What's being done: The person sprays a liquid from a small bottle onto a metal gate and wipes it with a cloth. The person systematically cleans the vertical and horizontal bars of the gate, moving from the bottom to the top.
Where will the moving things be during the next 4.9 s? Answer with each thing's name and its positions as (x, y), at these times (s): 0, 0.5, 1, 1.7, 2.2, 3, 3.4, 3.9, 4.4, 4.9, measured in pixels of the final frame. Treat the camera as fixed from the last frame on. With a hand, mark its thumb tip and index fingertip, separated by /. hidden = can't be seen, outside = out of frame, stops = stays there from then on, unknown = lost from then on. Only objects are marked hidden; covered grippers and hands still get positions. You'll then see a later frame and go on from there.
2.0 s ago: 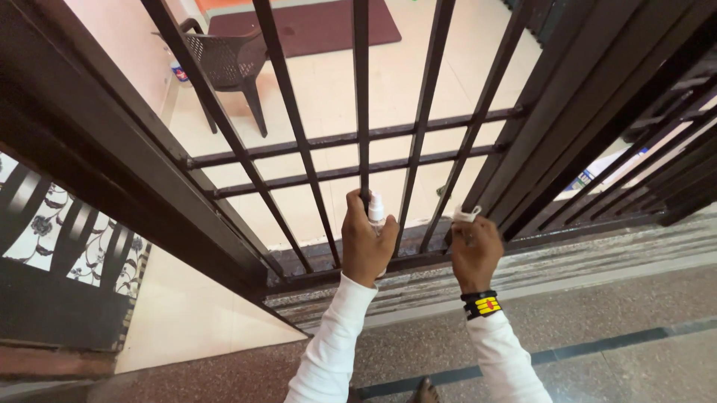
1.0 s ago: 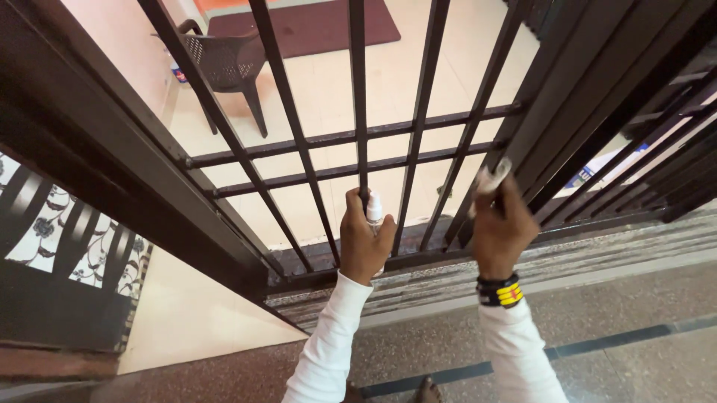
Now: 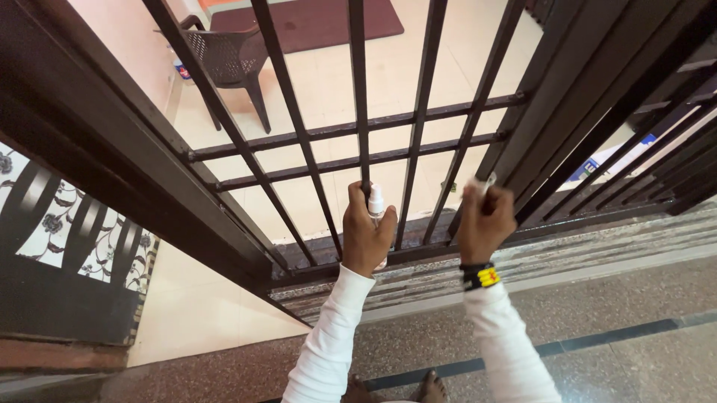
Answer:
white cleaning cloth: (482, 186) (505, 152) (458, 227) (456, 243) (474, 166) (457, 222) (473, 186) (488, 196) (436, 228) (457, 187)
right hand: (474, 184)/(480, 188) (491, 152)/(502, 143) (452, 223)/(460, 218) (458, 240)/(464, 222) (477, 160)/(500, 135) (452, 219)/(464, 208) (468, 182)/(481, 168) (477, 197)/(497, 181) (431, 229)/(438, 212) (449, 174)/(447, 178)

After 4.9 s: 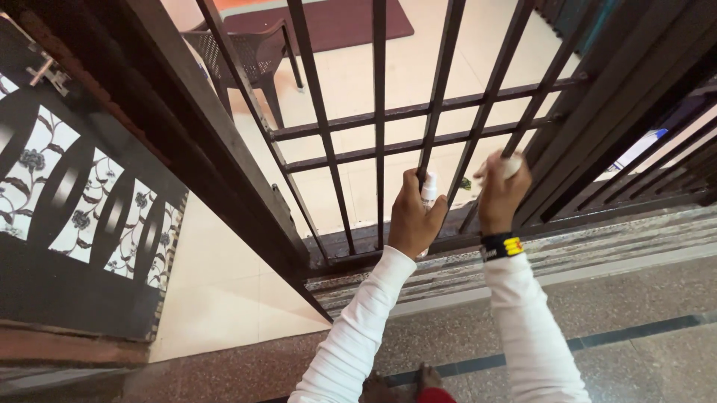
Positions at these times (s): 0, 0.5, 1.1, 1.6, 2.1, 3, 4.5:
white cleaning cloth: (501, 168) (502, 166) (479, 214) (498, 180) (569, 148) (528, 91) (505, 138)
right hand: (493, 155)/(490, 160) (490, 158)/(496, 157) (470, 205)/(472, 206) (492, 171)/(488, 172) (555, 149)/(577, 133) (516, 91)/(560, 53) (497, 137)/(524, 111)

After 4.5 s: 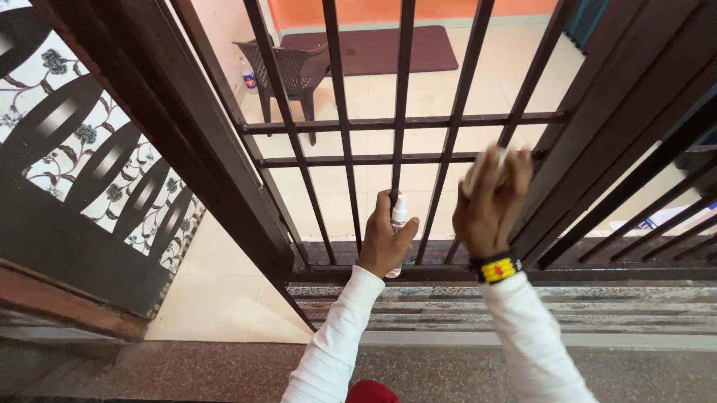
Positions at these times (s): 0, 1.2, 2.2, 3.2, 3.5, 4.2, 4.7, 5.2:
white cleaning cloth: (479, 172) (515, 125) (464, 219) (455, 120) (434, 201) (435, 207) (451, 184) (433, 234)
right hand: (476, 171)/(494, 147) (518, 149)/(521, 122) (454, 227)/(461, 208) (452, 133)/(457, 106) (427, 215)/(436, 191) (425, 220)/(429, 196) (445, 194)/(467, 169) (422, 233)/(422, 228)

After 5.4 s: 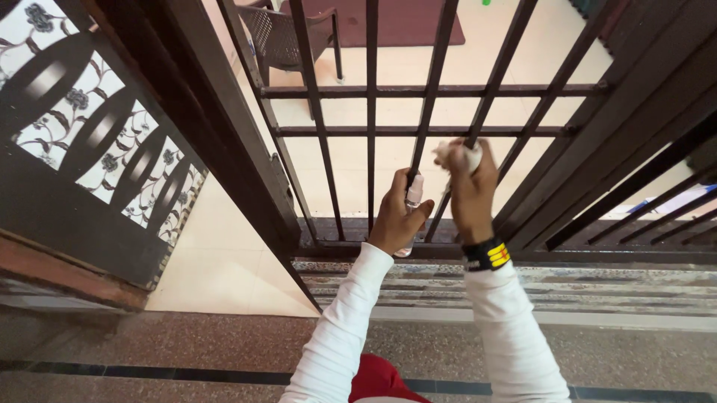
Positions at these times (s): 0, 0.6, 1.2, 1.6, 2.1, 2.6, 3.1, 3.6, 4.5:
small clear spray bottle: (413, 203) (410, 206) (407, 206) (405, 204) (408, 206) (391, 218) (340, 224) (282, 194) (314, 175)
white cleaning cloth: (458, 156) (435, 217) (432, 218) (450, 155) (433, 219) (442, 198) (430, 189) (390, 163) (425, 99)
left hand: (433, 201)/(419, 176) (429, 203)/(415, 178) (425, 203)/(412, 178) (423, 204)/(412, 178) (427, 203)/(413, 179) (403, 214)/(399, 196) (356, 219)/(353, 210) (302, 179)/(296, 162) (330, 168)/(327, 151)
right hand: (457, 150)/(451, 151) (426, 210)/(426, 207) (417, 211)/(419, 210) (436, 142)/(432, 150) (421, 214)/(423, 211) (423, 187)/(429, 193) (419, 187)/(442, 176) (371, 170)/(408, 147) (407, 124)/(442, 83)

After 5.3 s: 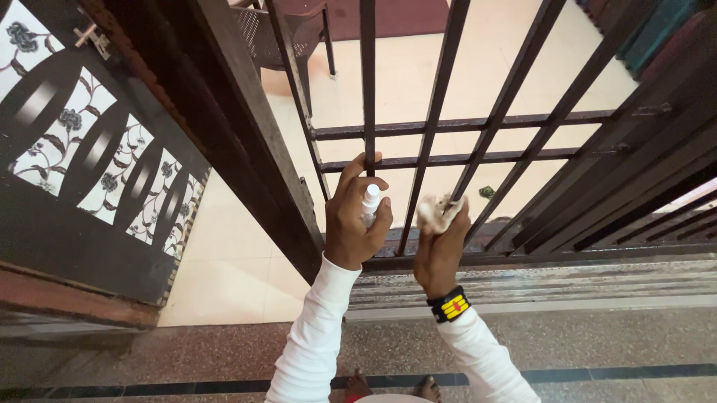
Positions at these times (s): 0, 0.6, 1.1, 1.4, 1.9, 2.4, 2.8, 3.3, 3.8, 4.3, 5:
small clear spray bottle: (370, 208) (371, 210) (371, 209) (370, 207) (372, 210) (373, 208) (398, 288) (381, 299) (413, 325) (419, 334) (480, 278)
white cleaning cloth: (439, 214) (431, 240) (458, 185) (429, 242) (456, 181) (433, 249) (437, 290) (397, 290) (410, 291) (381, 284) (432, 153)
left hand: (385, 199)/(383, 185) (386, 198)/(383, 186) (387, 197)/(383, 186) (386, 198)/(382, 186) (387, 199)/(384, 187) (388, 196)/(382, 187) (414, 277)/(413, 265) (394, 296)/(392, 285) (397, 313)/(405, 269) (390, 287)/(397, 258) (457, 170)/(458, 149)
right hand: (429, 220)/(460, 197) (429, 230)/(434, 233) (460, 177)/(454, 177) (423, 234)/(429, 236) (461, 177)/(456, 179) (434, 252)/(439, 238) (442, 291)/(434, 279) (401, 317)/(400, 284) (427, 325)/(410, 295) (430, 343)/(403, 316) (490, 277)/(474, 253)

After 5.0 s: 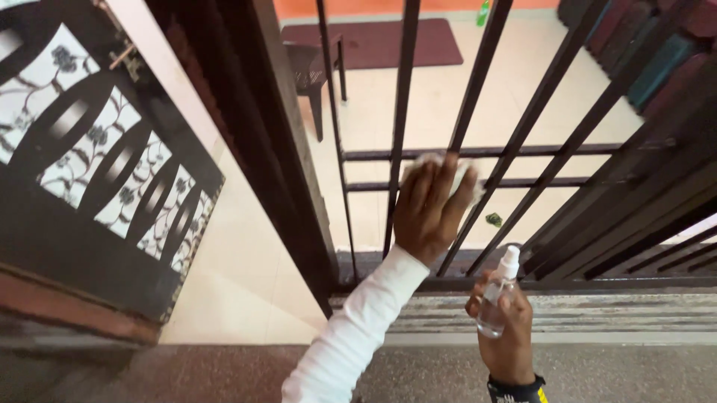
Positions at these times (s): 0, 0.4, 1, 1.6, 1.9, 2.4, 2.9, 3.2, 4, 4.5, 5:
small clear spray bottle: (496, 299) (537, 211) (543, 208) (533, 209) (533, 213) (523, 210) stops
white cleaning cloth: (450, 176) (460, 148) (462, 214) (454, 189) (460, 180) (440, 234) (459, 185) (431, 251) (432, 250) (468, 173) (421, 266)
left hand: (474, 192)/(477, 172) (465, 156)/(476, 139) (458, 216)/(452, 199) (455, 193)/(465, 180) (468, 179)/(479, 161) (439, 235)/(450, 221) (453, 189)/(467, 173) (431, 252)/(441, 240) (430, 258)/(438, 245) (452, 184)/(468, 160) (422, 275)/(427, 257)
right hand: (507, 298)/(489, 274) (505, 212)/(529, 198) (500, 200)/(530, 185) (498, 199)/(530, 185) (499, 201)/(535, 179) (491, 201)/(523, 189) (488, 204)/(521, 184) (489, 205)/(521, 184) (488, 205)/(515, 187) stops

